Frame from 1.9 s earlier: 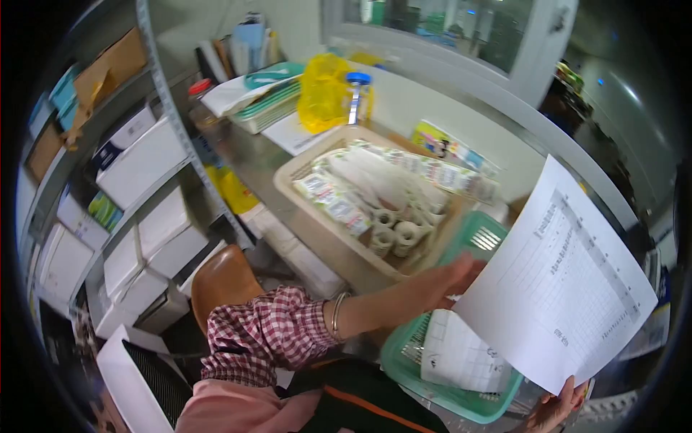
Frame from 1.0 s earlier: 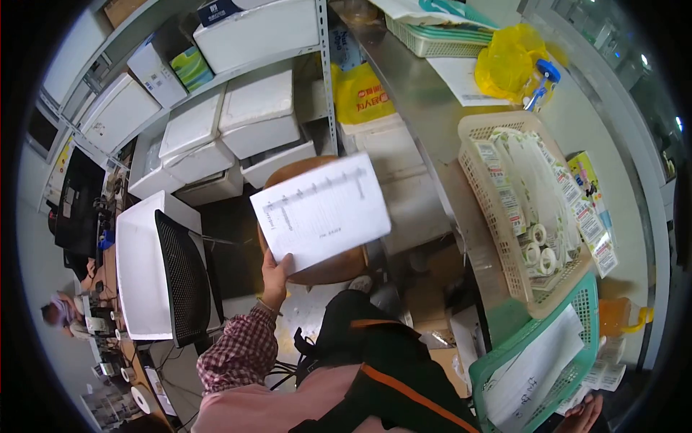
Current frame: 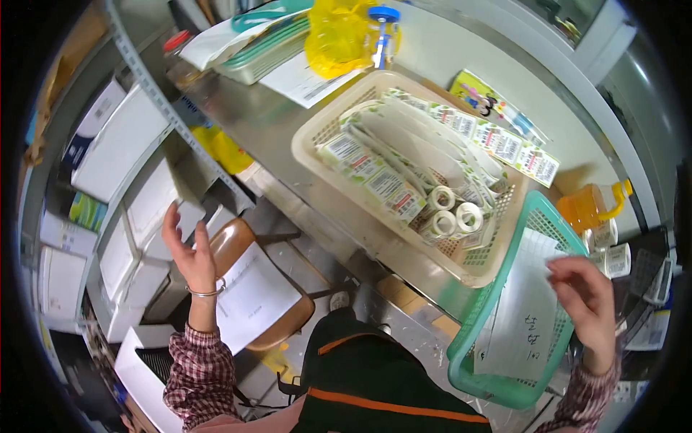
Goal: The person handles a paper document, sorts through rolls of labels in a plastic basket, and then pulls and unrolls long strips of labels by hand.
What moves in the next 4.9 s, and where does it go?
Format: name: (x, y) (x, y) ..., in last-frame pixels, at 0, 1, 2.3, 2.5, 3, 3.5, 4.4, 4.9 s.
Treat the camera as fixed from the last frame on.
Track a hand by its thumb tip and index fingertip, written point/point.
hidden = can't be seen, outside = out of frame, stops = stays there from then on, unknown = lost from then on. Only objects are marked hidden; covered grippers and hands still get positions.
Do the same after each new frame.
flat folded stack of labels: (374, 176) (386, 187) (410, 103) (362, 79) (334, 100) (337, 88) stops
green and white label roll: hidden hidden (391, 160) (391, 160) (380, 164) (376, 164) (386, 161) (396, 170)
left hand: (198, 225)/(174, 206) (357, 175)/(389, 151) (379, 122)/(386, 78) (362, 91)/(363, 71) (330, 71)/(351, 72) (325, 84)/(346, 78) (335, 92)/(338, 79) (337, 95)/(338, 80)
right hand: (559, 291)/(557, 269) (469, 236)/(456, 217) (465, 226)/(457, 199) (445, 218)/(435, 194) (403, 195)/(401, 170) (407, 188)/(399, 165) (400, 186)/(406, 167) (416, 192)/(411, 157)

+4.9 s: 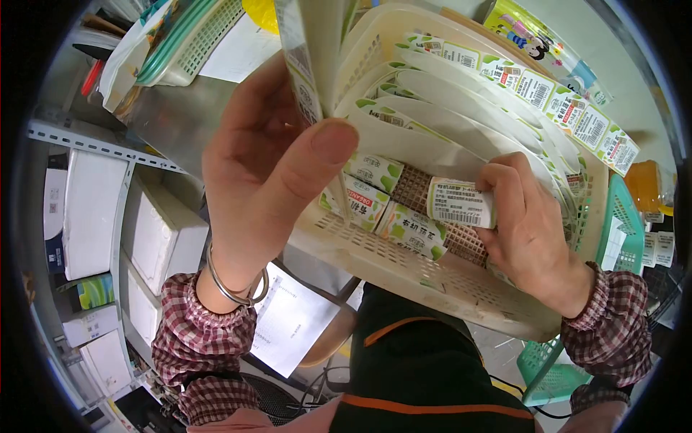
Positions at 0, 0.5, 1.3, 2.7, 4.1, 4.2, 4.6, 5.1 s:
flat folded stack of labels: (314, 76) (309, 85) (296, 99) (301, 115) (214, 120) (218, 121) (251, 108) (245, 121)
green and white label roll: (461, 202) (427, 191) (447, 196) (453, 190) (410, 193) (413, 193) (418, 190) (409, 200)
left hand: (334, 137)/(317, 55) (330, 131)/(310, 53) (322, 138)/(309, 55) (314, 133)/(301, 63) (236, 134)/(287, 58) (238, 134)/(292, 59) (257, 121)/(275, 66) (258, 128)/(272, 66)
right hand: (490, 228)/(486, 183) (482, 216)/(471, 190) (475, 222)/(464, 174) (480, 169)/(457, 209) (446, 209)/(427, 205) (448, 209)/(433, 209) (455, 208)/(436, 202) (443, 214)/(428, 212)

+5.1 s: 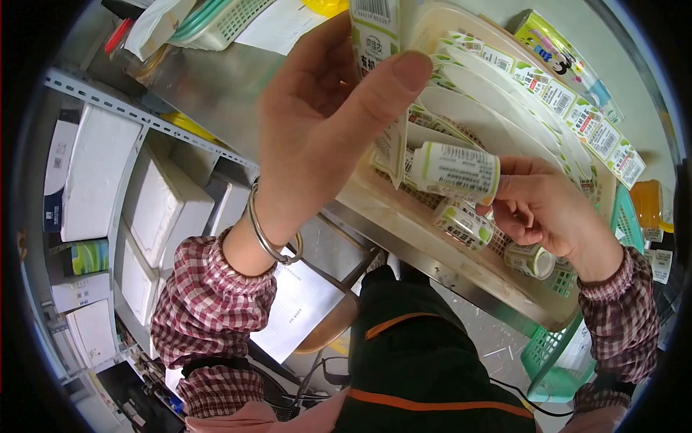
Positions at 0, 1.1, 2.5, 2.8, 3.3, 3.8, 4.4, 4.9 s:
flat folded stack of labels: (378, 49) (388, 47) (380, 45) (379, 44) (486, 103) (470, 124) stops
green and white label roll: (456, 172) (448, 167) (457, 176) (490, 187) (639, 229) (600, 283) (531, 331) (552, 352)
green and white label roll: hidden hidden hidden hidden (577, 247) (577, 249) (578, 251) (618, 286)
left hand: (387, 59)/(369, 25) (402, 49)/(363, 21) (392, 57)/(371, 25) (388, 52)/(374, 24) (462, 158)/(467, 65) (578, 291)/(626, 216) (535, 279)/(548, 255) (605, 307)/(597, 264)
right hand: (488, 185)/(472, 185) (481, 178)/(468, 142) (495, 207)/(490, 155) (517, 208)/(501, 163) (661, 217)/(629, 186) (630, 298)/(633, 232) (588, 258)/(592, 245) (648, 260)/(626, 255)

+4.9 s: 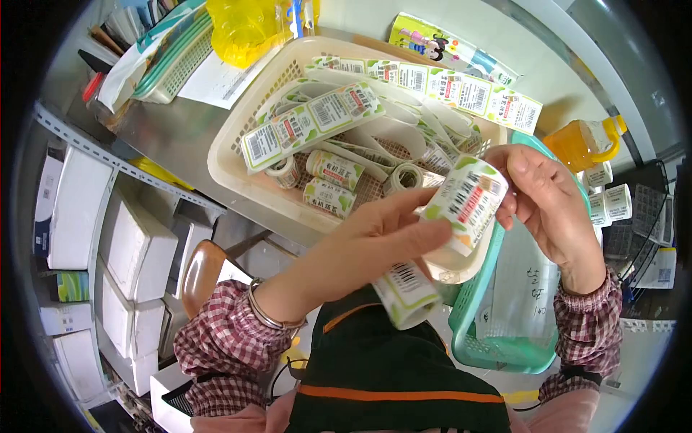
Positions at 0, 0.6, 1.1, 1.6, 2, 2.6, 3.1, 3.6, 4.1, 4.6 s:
green and white label roll: (405, 291) (395, 275) (381, 276) (389, 240) (394, 217) (420, 245) (429, 259) (369, 201) (391, 220) (411, 237)
green and white label roll: (465, 202) (457, 207) (556, 218) (497, 320) stops
green and white label roll: (407, 223) (407, 223) (407, 223) (423, 217) (438, 212) (493, 201) (491, 222) (554, 258) (543, 257) hidden
green and white label roll: (404, 180) (404, 180) (404, 180) (404, 180) (404, 180) (404, 180) (404, 180) (404, 180) (420, 187) (473, 211)
left hand: (444, 225)/(447, 195) (408, 187)/(450, 223) (428, 181)/(446, 213) (423, 229)/(422, 209) (427, 206)/(424, 198) (458, 227)/(471, 197) (459, 251)/(480, 225) (403, 153)/(411, 128) (406, 191)/(409, 178) (436, 238)/(451, 210)
right hand: (506, 162)/(482, 174) (509, 197)/(489, 171) (573, 203)/(547, 179) (548, 259)/(550, 231) (523, 248)/(522, 205) (523, 244)/(523, 168) (510, 273)/(529, 199) (578, 264)/(564, 228) (534, 264)/(532, 232) (503, 245)/(491, 194)

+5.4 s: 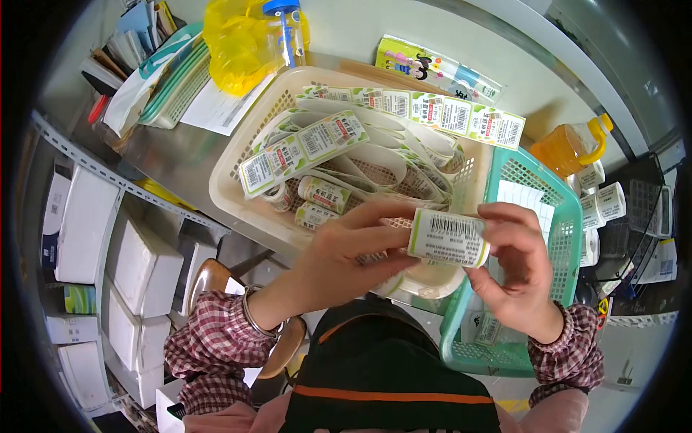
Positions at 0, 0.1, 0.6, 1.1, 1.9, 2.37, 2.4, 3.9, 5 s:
green and white label roll: (378, 273) (378, 281) (369, 285) (293, 356) (292, 363) (280, 346) (280, 346) (282, 354) (325, 364)
green and white label roll: (449, 238) (443, 243) (433, 238) (324, 331) (296, 338) (279, 322) (279, 321) (299, 325) (356, 332)
green and white label roll: (323, 194) (323, 194) (323, 194) (323, 194) hidden hidden hidden (401, 183) (393, 228)
left hand: (407, 263)/(426, 238) (408, 270)/(421, 243) (398, 273)/(405, 252) (308, 312)/(335, 308) (278, 327)/(291, 324) (260, 310)/(279, 310) (259, 309)/(279, 310) (282, 320)/(290, 311) (351, 327)/(348, 260)
right hand: (471, 271)/(485, 229) (467, 270)/(479, 239) (450, 272)/(461, 225) (389, 280)/(377, 264) (364, 184)/(370, 149) (348, 183)/(370, 149) (348, 182)/(370, 149) (418, 176)/(419, 166) (414, 234)/(407, 209)

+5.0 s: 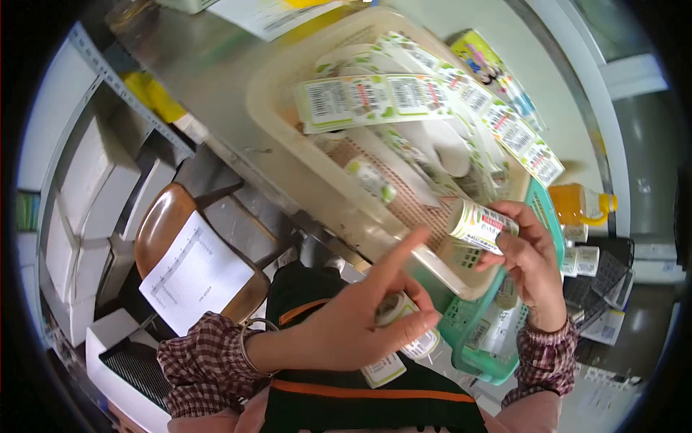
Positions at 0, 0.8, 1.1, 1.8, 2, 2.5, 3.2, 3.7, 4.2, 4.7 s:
green and white label roll: (381, 365) hidden hidden (311, 363) (346, 370) (354, 362) (329, 336) (331, 328) (309, 315) (323, 321)
green and white label roll: (409, 326) hidden hidden (339, 334) (374, 341) (378, 331) (353, 305) (355, 298) (337, 288) (346, 294)
green and white label roll: (482, 226) hidden hidden (428, 225) stops
green and white label roll: (371, 180) hidden hidden (464, 200) (476, 209) (428, 201) (370, 166) stops
left hand: (422, 324)/(425, 244) (343, 331)/(349, 319) (328, 322)/(336, 312) (343, 321)/(361, 312) (379, 329)/(392, 319) (388, 320)/(398, 314) (356, 293)/(368, 289) (357, 286)/(368, 281) (344, 291)/(351, 275) (347, 296)/(355, 280)
right hand: (498, 238)/(485, 209) (454, 160)/(456, 135) (440, 160)/(452, 127) (490, 187)/(448, 178) (508, 208)/(476, 183) (446, 212)/(435, 179) (370, 131)/(367, 124) (387, 131)/(385, 123) (512, 130)/(512, 109) (461, 126)/(463, 70)

